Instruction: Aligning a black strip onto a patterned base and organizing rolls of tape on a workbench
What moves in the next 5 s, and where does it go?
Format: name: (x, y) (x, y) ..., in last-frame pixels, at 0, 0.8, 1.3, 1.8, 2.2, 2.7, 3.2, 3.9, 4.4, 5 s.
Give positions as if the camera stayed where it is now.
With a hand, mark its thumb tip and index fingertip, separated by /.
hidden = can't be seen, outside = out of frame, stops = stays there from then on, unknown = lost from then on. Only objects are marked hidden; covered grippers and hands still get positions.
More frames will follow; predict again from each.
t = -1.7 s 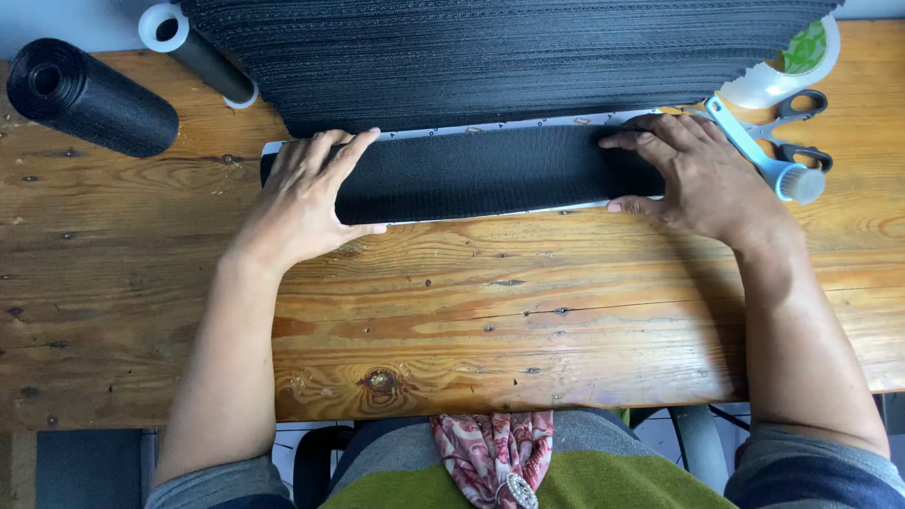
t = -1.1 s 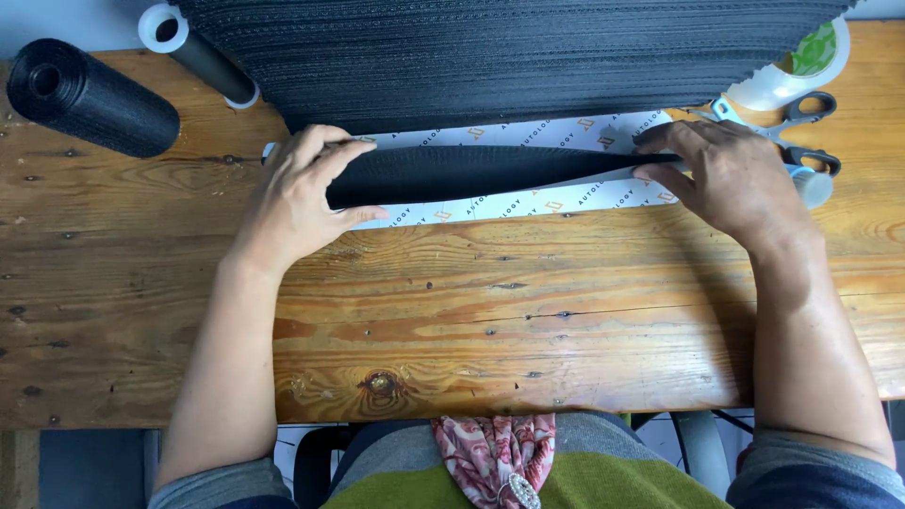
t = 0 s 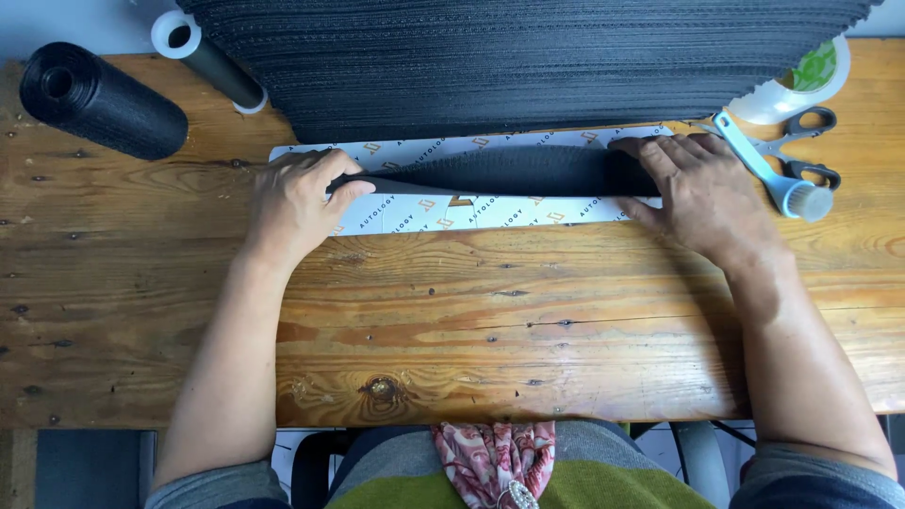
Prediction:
black textured strip: (488, 171) (478, 167) (478, 172) (469, 168) (473, 188) (468, 190) (468, 183) (473, 183) (468, 195) (467, 188)
left hand: (369, 180)/(349, 176) (351, 184)/(340, 163) (349, 194)/(334, 170) (336, 193)/(331, 150) (397, 216)/(397, 162) (413, 212)/(393, 171) (408, 212)/(386, 170) (410, 212)/(396, 175) (412, 205)/(395, 196) (407, 185)/(420, 174)
right hand: (618, 197)/(625, 143) (637, 170)/(656, 166) (637, 172)/(658, 164) (620, 178)/(635, 168) (591, 185)/(591, 174) (615, 205)/(630, 155) (634, 188)/(638, 140) (648, 168)/(650, 158) (664, 173)/(662, 170) (659, 174)/(662, 173)

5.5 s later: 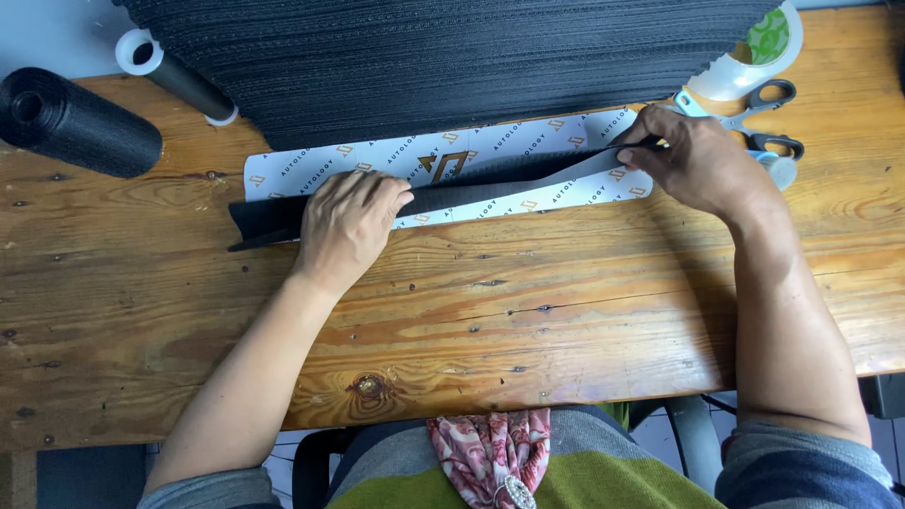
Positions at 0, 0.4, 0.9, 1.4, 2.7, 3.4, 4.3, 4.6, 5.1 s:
black textured strip: (450, 192) (447, 191) (455, 192) (459, 192) (474, 181) (473, 183) (486, 179) (472, 187) (438, 182)
left hand: (410, 193)/(400, 190) (403, 187)/(405, 185) (424, 199)/(425, 175) (426, 193)/(427, 192) (368, 187)/(355, 183) (369, 193)/(357, 191) (403, 203)/(399, 193) (407, 209)/(402, 165) (371, 198)/(363, 171)
right hand: (628, 155)/(630, 155) (604, 172)/(609, 138) (555, 173)/(564, 171) (542, 183)/(555, 168) (519, 169)/(522, 172) (515, 169)/(522, 169) (508, 174)/(515, 175) (490, 184)/(505, 187) (522, 198)/(525, 144)

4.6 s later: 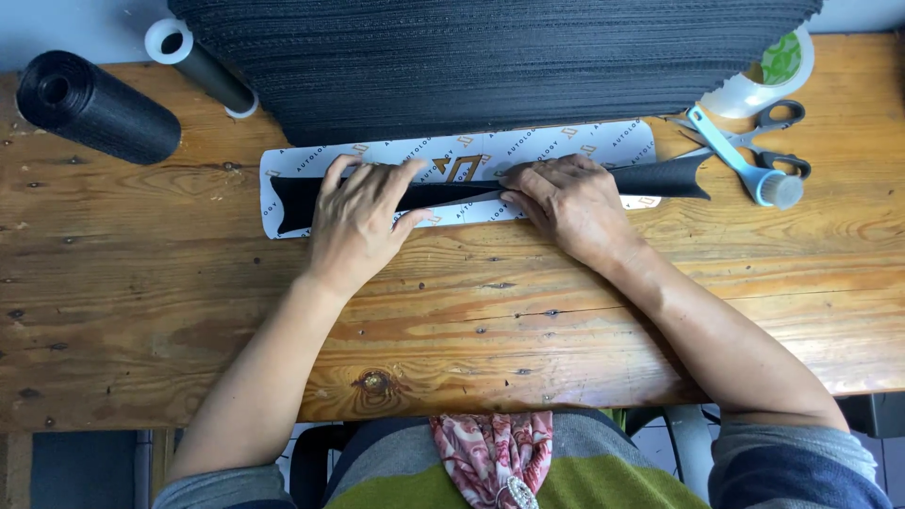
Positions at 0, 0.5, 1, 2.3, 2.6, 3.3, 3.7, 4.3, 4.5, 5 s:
black textured strip: (488, 189) (455, 183) (461, 172) (467, 171) (465, 171) (468, 172) (469, 174) (470, 181) (468, 181) (470, 173)
left hand: (422, 208)/(421, 165) (388, 196)/(381, 169) (379, 194)/(371, 161) (371, 198)/(355, 169) (360, 185)/(340, 176) (344, 234)/(342, 137) (345, 246)/(346, 139) (346, 249)/(348, 148) (347, 242)/(348, 150) (345, 235)/(343, 140)
right hand: (506, 188)/(520, 191) (536, 203)/(542, 150) (586, 181)/(610, 140) (648, 158)/(651, 158) (654, 158)/(657, 158) (655, 182)/(646, 136) (640, 210)/(636, 121) (636, 223)/(637, 132) (631, 224)/(633, 131) (639, 197)/(640, 127)

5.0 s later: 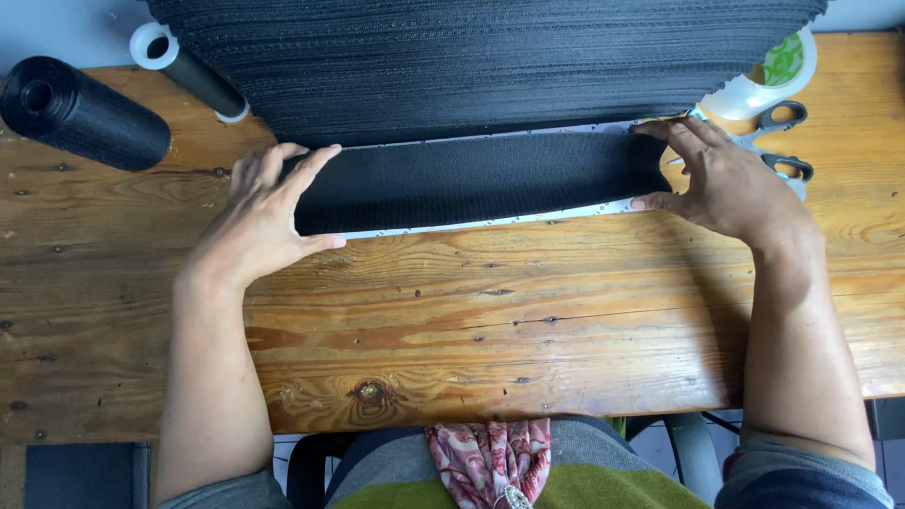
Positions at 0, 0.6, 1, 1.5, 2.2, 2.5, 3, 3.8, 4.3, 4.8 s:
left hand: (340, 244)/(337, 148) (338, 195)/(314, 181) (339, 187)/(312, 179) (344, 192)/(337, 159) (366, 187)/(354, 181) (368, 186)/(355, 182) (372, 189)/(361, 184) (374, 190)/(370, 182) (378, 190)/(375, 184) (382, 187)/(376, 189)
right hand: (640, 203)/(640, 131) (652, 162)/(663, 151) (644, 163)/(641, 138) (626, 159)/(627, 149) (611, 160)/(618, 156) (579, 179)/(604, 150) (585, 164)/(598, 160) (591, 164)/(602, 157) (585, 165)/(597, 162) (558, 188)/(580, 168)

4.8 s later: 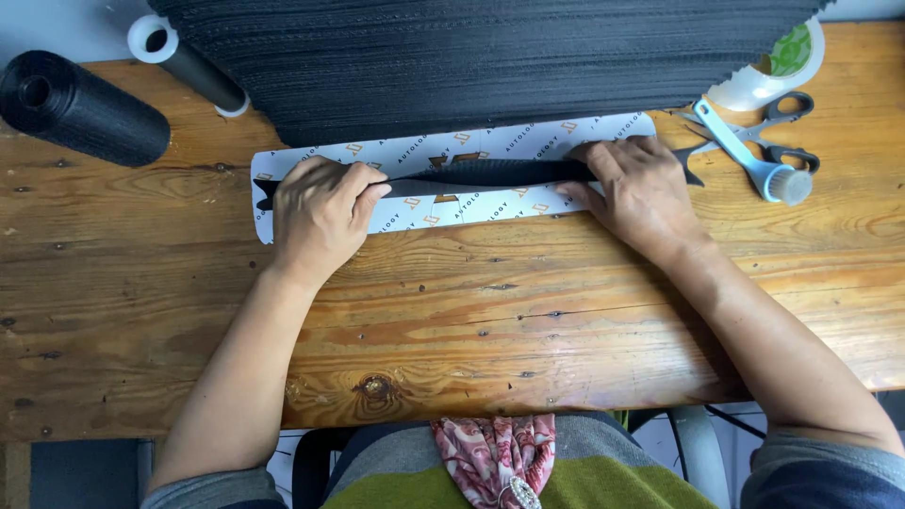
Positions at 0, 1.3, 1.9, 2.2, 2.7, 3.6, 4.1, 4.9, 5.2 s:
black textured strip: (478, 173) (490, 181) (493, 178) (492, 179) (473, 181) (448, 171) (449, 169) (452, 166) (457, 164)
left hand: (385, 180)/(378, 183) (417, 190)/(411, 182) (383, 195)/(378, 170) (369, 191)/(363, 177) (387, 187)/(386, 177) (350, 189)/(345, 168) (352, 193)/(338, 170) (354, 184)/(337, 176) (363, 190)/(347, 172)
right hand: (562, 181)/(585, 160) (512, 178)/(520, 178) (525, 175)/(539, 168) (524, 174)/(539, 168) (516, 180)/(535, 174) (589, 172)/(603, 144) (627, 150)/(635, 136) (650, 135)/(643, 132) (648, 145)/(639, 120)

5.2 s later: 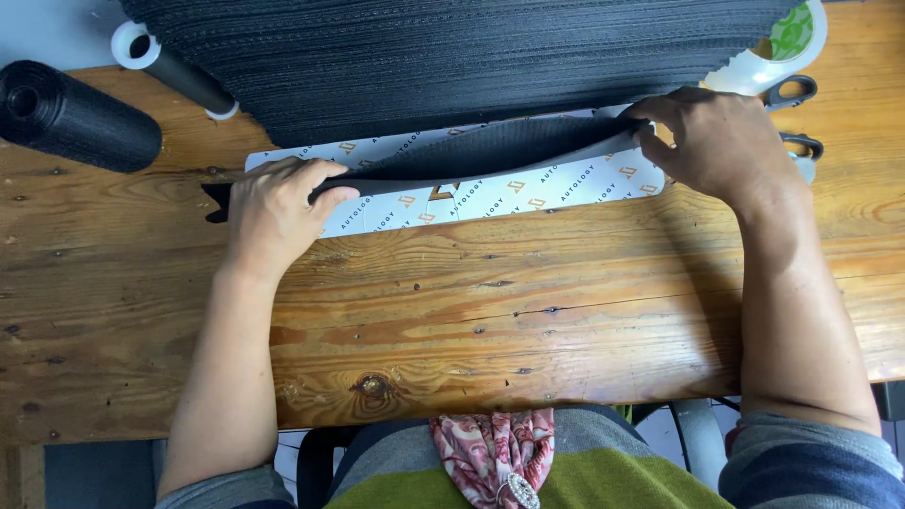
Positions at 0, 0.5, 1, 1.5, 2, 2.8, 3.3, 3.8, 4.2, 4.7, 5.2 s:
black textured strip: (450, 160) (453, 162) (466, 167) (464, 161) (463, 163) (477, 167) (475, 162) (474, 166) (476, 162) (472, 169) (471, 155)
left hand: (355, 189)/(339, 172) (364, 190)/(347, 171) (363, 198)/(354, 165) (347, 188)/(331, 162) (338, 189)/(328, 164) (357, 211)/(369, 152) (357, 210)/(365, 164) (360, 214)/(362, 167) (355, 192)/(365, 178) (366, 229)/(353, 181) (358, 186)/(352, 179)
right hand: (645, 135)/(636, 109) (615, 143)/(624, 123) (573, 164)/(585, 140) (582, 149)/(591, 137) (582, 150)/(592, 138) (556, 162)/(544, 145) (562, 177)/(571, 146) (569, 185)/(575, 146) (574, 178)/(582, 152) (579, 206)/(563, 157) (588, 156)/(592, 139)

